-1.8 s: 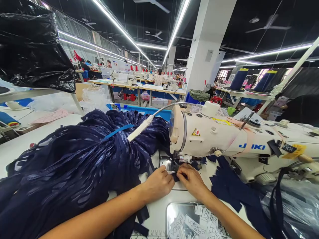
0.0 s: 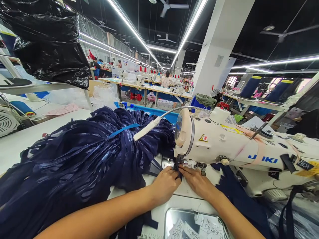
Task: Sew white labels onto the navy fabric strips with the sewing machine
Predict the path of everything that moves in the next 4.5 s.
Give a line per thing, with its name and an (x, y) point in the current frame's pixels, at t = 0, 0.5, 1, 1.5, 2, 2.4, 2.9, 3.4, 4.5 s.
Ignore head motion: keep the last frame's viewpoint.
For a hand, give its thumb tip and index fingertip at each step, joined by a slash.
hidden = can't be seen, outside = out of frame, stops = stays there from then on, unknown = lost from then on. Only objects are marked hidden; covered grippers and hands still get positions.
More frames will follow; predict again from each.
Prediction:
navy fabric strip: (157, 167) (157, 165) (171, 165) (172, 163) (172, 163) (171, 161) stops
left hand: (174, 183)/(178, 182) (175, 179)/(177, 180) (166, 171)/(170, 173) (170, 174)/(174, 173) (170, 180)/(173, 177) (168, 182)/(175, 176) (167, 178)/(176, 174) (165, 173)/(176, 170) (169, 166)/(172, 163)
right hand: (187, 177)/(177, 169) (188, 174)/(178, 167) (183, 181)/(178, 172) (182, 179)/(176, 173) (184, 179)/(176, 175) (183, 181)/(177, 175) (184, 180)/(177, 174) (181, 180)/(177, 170) (194, 181)/(184, 177)

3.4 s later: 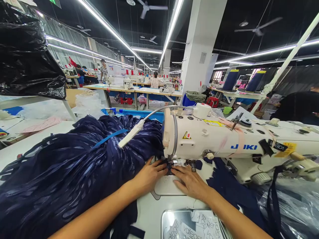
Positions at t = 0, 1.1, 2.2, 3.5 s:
left hand: (159, 176)/(169, 172) (162, 169)/(165, 165) (163, 168)/(164, 165) (162, 164)/(164, 163)
right hand: (175, 180)/(170, 171) (188, 180)/(177, 177) (181, 181)/(176, 182) (184, 173)/(177, 173)

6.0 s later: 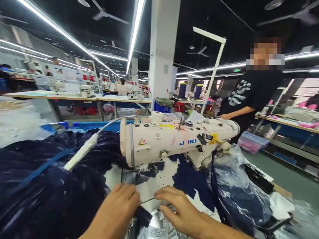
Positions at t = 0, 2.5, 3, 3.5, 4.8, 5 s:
navy fabric strip: (143, 215) hidden hidden (133, 196) (129, 198) (123, 187)
white printed label: hidden hidden hidden (141, 194) (134, 194) (134, 194)

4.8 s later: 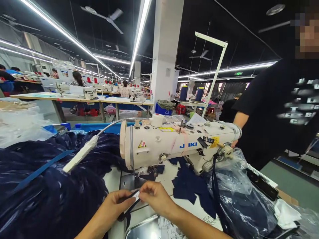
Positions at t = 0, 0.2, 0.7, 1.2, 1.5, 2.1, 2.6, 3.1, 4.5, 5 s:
navy fabric strip: (130, 201) (124, 190) (134, 200) (132, 204) (133, 202) (133, 199) (133, 198) (135, 189) (119, 187) (124, 187)
small navy fabric tab: hidden hidden (173, 169) (142, 197) (140, 194) (139, 197) (138, 196) (139, 189) (141, 185) (137, 188)
white printed label: (136, 197) (135, 198) (133, 199) (131, 202) hidden hidden hidden hidden hidden hidden
left hand: (138, 197)/(133, 206) (130, 192)/(130, 200) (132, 202)/(129, 208) (131, 206)/(126, 214) (132, 206)/(126, 214) (133, 203)/(131, 208) (134, 204)/(132, 209) (136, 209)/(135, 211) (140, 196)/(140, 196) (114, 193)/(125, 185)
right hand: (137, 195)/(140, 196) (164, 178)/(160, 175) (173, 169)/(168, 169) (147, 190)/(140, 190) (144, 195)/(143, 200) (142, 192)/(143, 200) (142, 199)/(136, 204) (151, 193)/(140, 192) (152, 185)/(142, 182) (145, 197)/(140, 190)

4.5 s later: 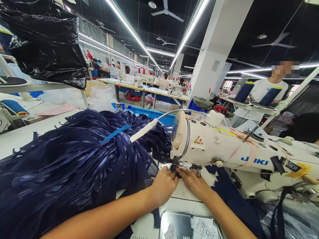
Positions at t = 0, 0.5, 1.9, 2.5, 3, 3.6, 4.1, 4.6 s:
navy fabric strip: (157, 165) (162, 167) (166, 164) (168, 163) (168, 160) (168, 161) stops
small navy fabric tab: (176, 171) (173, 172) (174, 168) (180, 170) (185, 170) (181, 175) (180, 175) (178, 175)
left hand: (175, 181)/(174, 181) (154, 168)/(163, 166) (163, 182)/(172, 175) (164, 173)/(167, 168) (163, 159)/(170, 160) (167, 169)/(171, 165) stops
right hand: (185, 176)/(176, 169) (179, 184)/(174, 175) (178, 182)/(173, 174) (179, 175)/(176, 168) (184, 185)/(184, 178) (187, 184)/(179, 184) (186, 184)/(178, 184) (184, 184)/(177, 184)

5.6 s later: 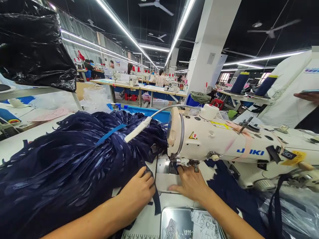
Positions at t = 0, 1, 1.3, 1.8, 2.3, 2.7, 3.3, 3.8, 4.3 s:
navy fabric strip: (156, 198) (170, 176) (169, 181) (162, 193) (157, 196) (159, 193) (160, 193) (157, 194) (157, 197)
small navy fabric tab: (174, 169) (183, 170) stops
left hand: (149, 194)/(152, 192) (172, 177)/(171, 180) (177, 178)/(170, 181) (179, 186)/(171, 188) (178, 185)/(166, 192) (177, 182)/(168, 188) (177, 184)/(171, 185) (175, 183)/(171, 185) (176, 186)/(171, 186)
right hand: (171, 183)/(177, 170) (204, 227)/(197, 230) (199, 225)/(196, 234) (176, 186)/(178, 194) (178, 178)/(177, 185) (172, 181)/(177, 184) (173, 182)/(178, 184) (172, 180)/(177, 183) (189, 171)/(188, 176)

